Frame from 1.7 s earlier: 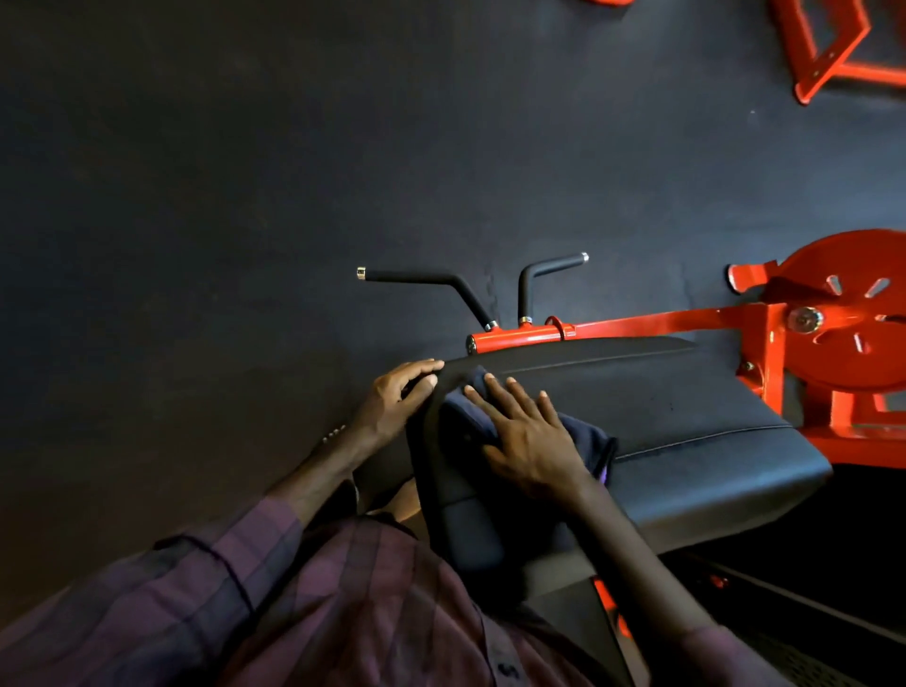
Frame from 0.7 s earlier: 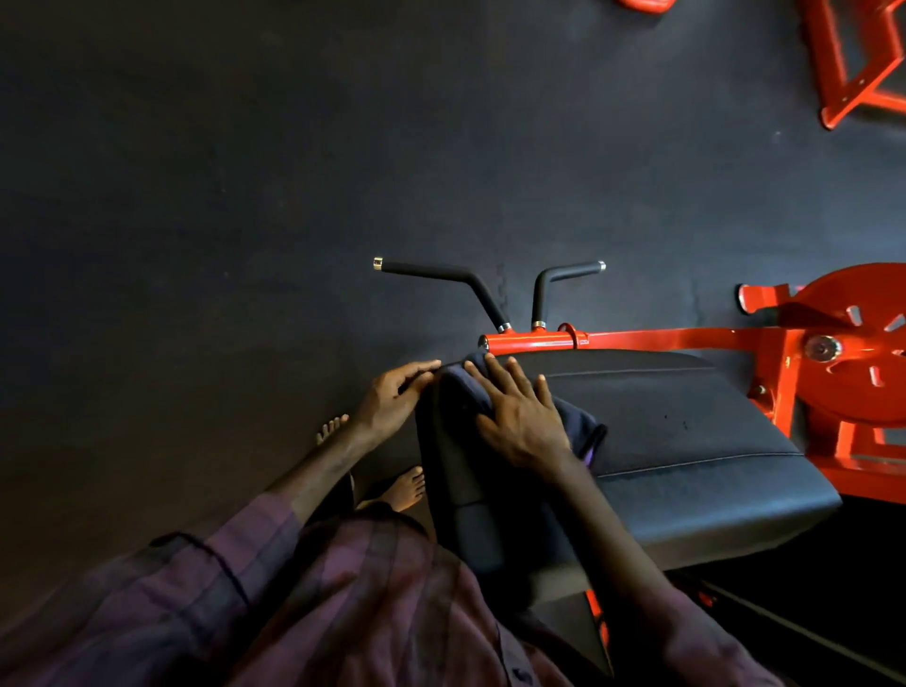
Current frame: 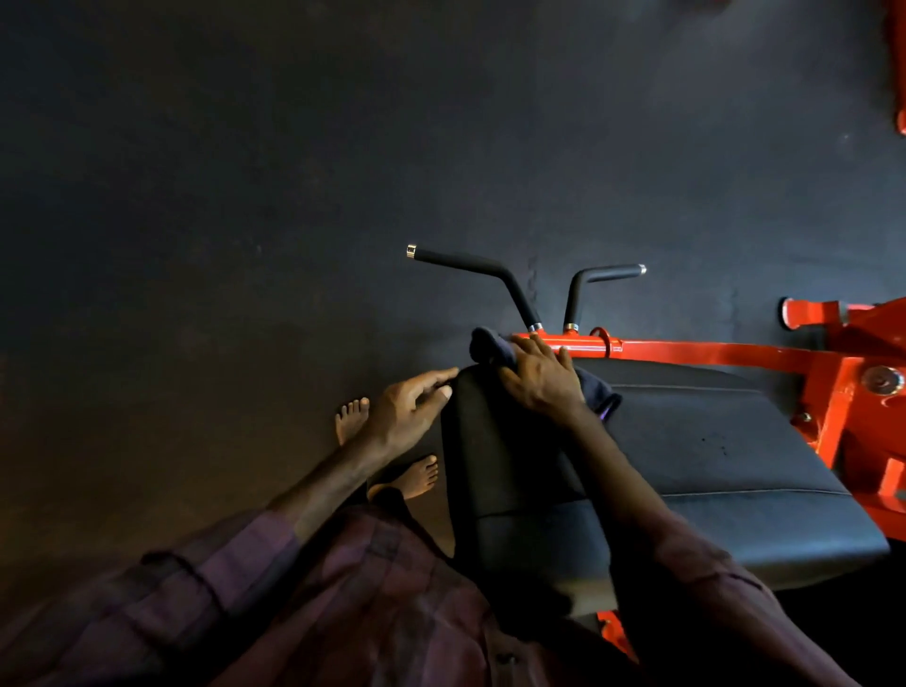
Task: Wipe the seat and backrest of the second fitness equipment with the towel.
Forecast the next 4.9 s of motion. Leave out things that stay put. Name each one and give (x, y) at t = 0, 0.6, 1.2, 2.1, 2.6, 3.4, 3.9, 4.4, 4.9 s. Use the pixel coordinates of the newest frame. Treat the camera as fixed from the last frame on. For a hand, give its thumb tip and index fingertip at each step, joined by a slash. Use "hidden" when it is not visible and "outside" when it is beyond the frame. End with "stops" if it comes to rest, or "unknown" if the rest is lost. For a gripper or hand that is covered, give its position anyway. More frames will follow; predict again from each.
dark navy and purple towel: (542, 377) (543, 380) (574, 393) (618, 437) (631, 438) (652, 433) (664, 424) (648, 393) (648, 389)
left hand: (443, 391)/(452, 373) (456, 386)/(458, 366) (473, 381)/(474, 365) (479, 380)/(473, 358) (484, 382)/(474, 359) (498, 380)/(492, 356) (510, 376)/(502, 354) (519, 373)/(514, 351) (527, 372)/(525, 350)
right hand: (496, 367)/(505, 337) (507, 380)/(503, 342) (523, 383)/(531, 341) (600, 460)/(568, 407) (601, 463)/(574, 409) (634, 461)/(607, 410) (643, 437)/(623, 385) (607, 395)/(598, 352) (638, 402)/(612, 359)

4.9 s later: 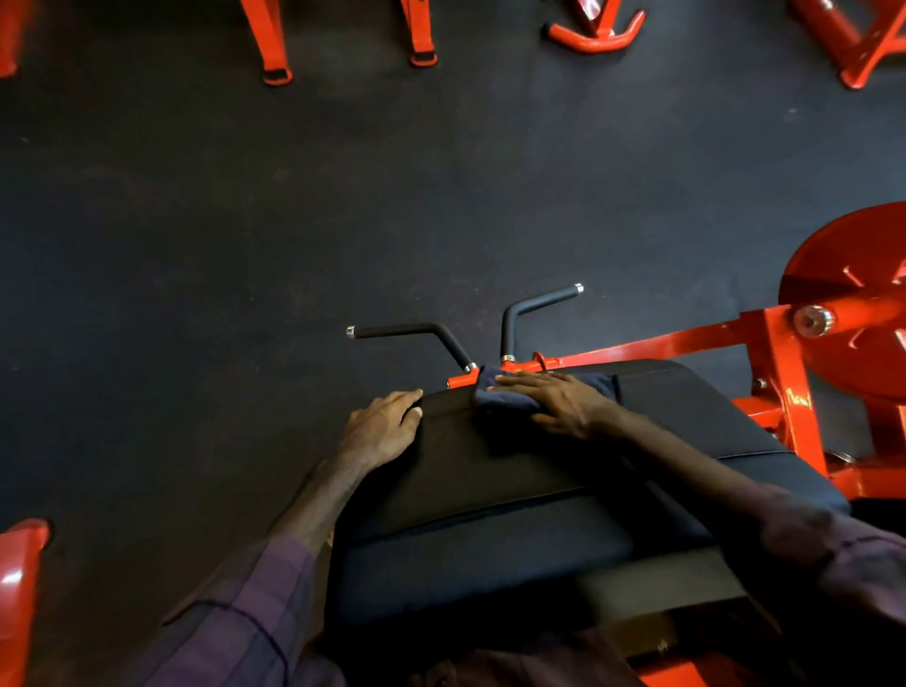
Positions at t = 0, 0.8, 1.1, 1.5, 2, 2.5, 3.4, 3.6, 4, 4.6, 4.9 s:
dark navy and purple towel: (541, 394) (600, 387) (600, 399) (622, 410) (634, 418) (681, 450) (709, 400) (670, 413) (651, 375) (640, 356) (714, 377)
left hand: (415, 407)/(420, 388) (444, 399)/(448, 382) (450, 397)/(452, 381) (456, 397)/(457, 381) (482, 392)/(479, 376) (506, 387)/(502, 371) (527, 380)/(522, 367) stops
right hand: (525, 409)/(506, 375) (575, 401)/(559, 364) (582, 419)/(558, 379) (604, 431)/(576, 386) (611, 456)/(580, 403) (671, 484)/(629, 425) (668, 424)/(641, 371) (650, 428)/(620, 376) (614, 383)/(601, 351) (626, 358)/(637, 353) (708, 388)/(715, 393)

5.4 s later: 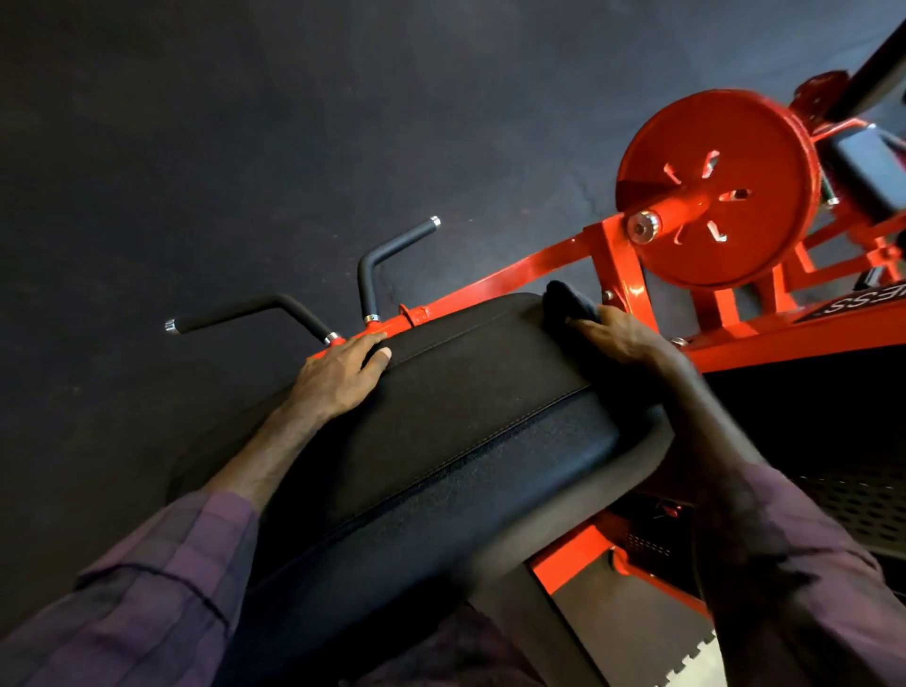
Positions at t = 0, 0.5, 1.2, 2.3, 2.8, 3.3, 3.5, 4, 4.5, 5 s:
dark navy and purple towel: (573, 312) (546, 299) (427, 313) (307, 373) (231, 412) (189, 511) (179, 524) (252, 672) outside outside
left hand: (384, 348)/(383, 334) (379, 353)/(376, 337) (282, 394)/(281, 383) (213, 453)/(211, 425) (178, 510)/(169, 478) (33, 647)/(39, 623) (32, 670)/(38, 645) outside outside outside
right hand: (578, 332)/(576, 324) (547, 312)/(557, 313) (409, 327)/(429, 320) (257, 406)/(274, 378) (172, 456)/(212, 422) (147, 630)/(188, 555) (135, 598)/(178, 533) outside outside outside

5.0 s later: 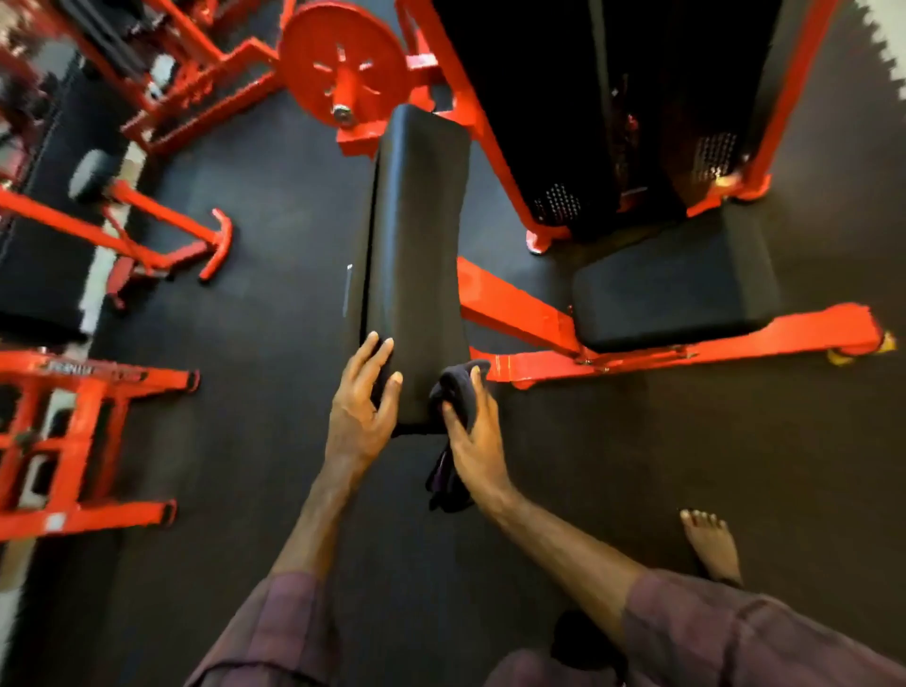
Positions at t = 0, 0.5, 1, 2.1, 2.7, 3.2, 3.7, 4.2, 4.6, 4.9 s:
dark navy and purple towel: (453, 428) (455, 362) (446, 284) (390, 110) (380, 161) (326, 229) (247, 396) (150, 532) (43, 521) (14, 437)
left hand: (394, 373)/(386, 341) (400, 296)/(389, 256) (403, 222)/(392, 185) (401, 152)/(375, 131) (347, 232)/(338, 232) (310, 348)/(306, 354) (230, 504)/(224, 497) (89, 649)/(79, 639) outside outside
right hand: (446, 403)/(473, 370) (436, 365)/(475, 328) (435, 285)/(463, 244) (378, 114)/(364, 113) (358, 202)/(355, 197) (316, 269)/(307, 278) (203, 378)/(223, 395) (123, 541)/(115, 538) (17, 523)/(12, 521) outside

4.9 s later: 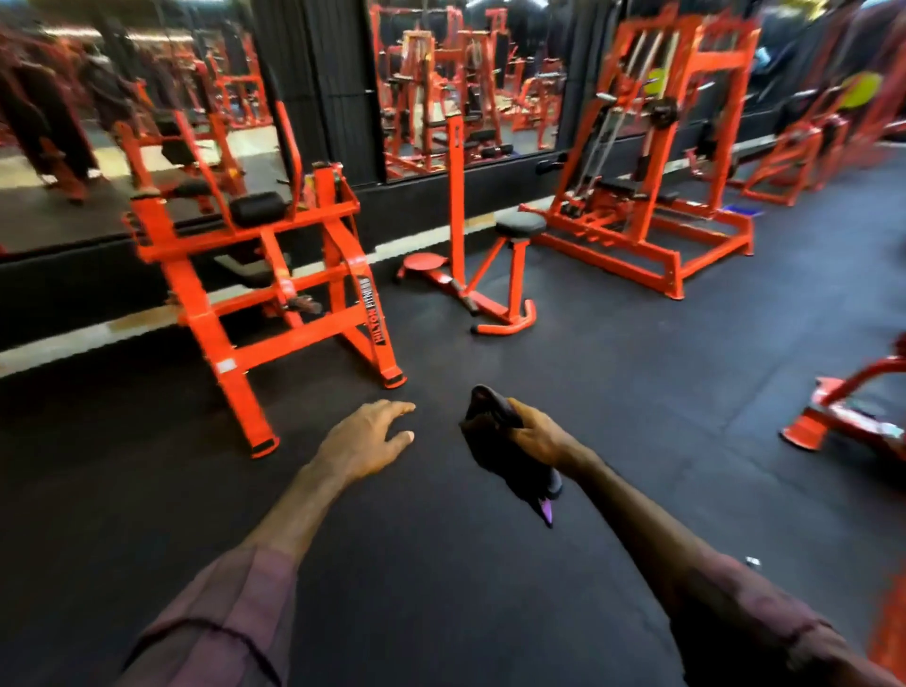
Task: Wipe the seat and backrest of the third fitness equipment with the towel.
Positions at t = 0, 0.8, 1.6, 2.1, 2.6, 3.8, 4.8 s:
dark navy and purple towel: (507, 449) (707, 331) (874, 300) outside outside outside outside
left hand: (409, 436)/(410, 409) (643, 274)/(656, 273) (820, 272)/(834, 268) outside outside outside outside
right hand: (496, 429)/(491, 415) (714, 317)/(718, 303) (889, 291)/(893, 282) outside outside outside outside

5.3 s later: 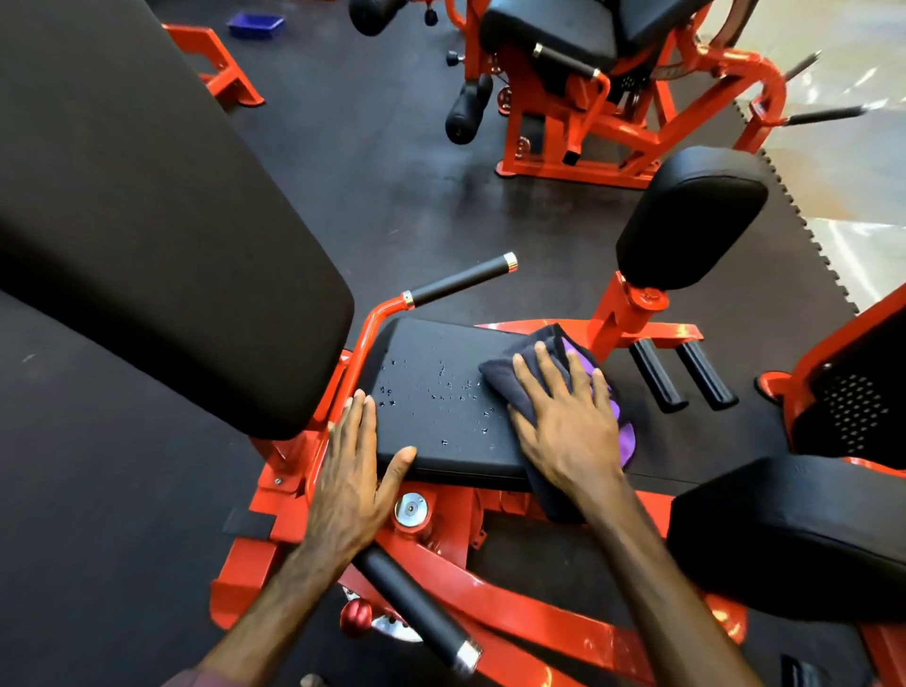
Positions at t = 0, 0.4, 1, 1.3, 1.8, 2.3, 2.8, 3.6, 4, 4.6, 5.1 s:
dark navy and purple towel: (552, 404) (545, 394) (525, 371) (531, 389) (497, 406) (496, 430) (511, 423) (519, 375) (501, 364) (451, 360) (443, 353)
left hand: (406, 449)/(366, 400) (418, 460)/(360, 400) (418, 460)/(356, 400) (419, 460)/(355, 399) (417, 461)/(356, 399) (415, 462)/(356, 399) (415, 464)/(348, 406) stops
right hand: (525, 408)/(535, 366) (514, 396)/(517, 353) (479, 373)/(491, 333) (496, 387)/(510, 347) (457, 434)/(456, 385) (460, 464)/(449, 414) (473, 431)/(470, 385) (472, 369)/(486, 332) (448, 353)/(467, 319) (413, 366)/(418, 328) (399, 350)/(400, 317)

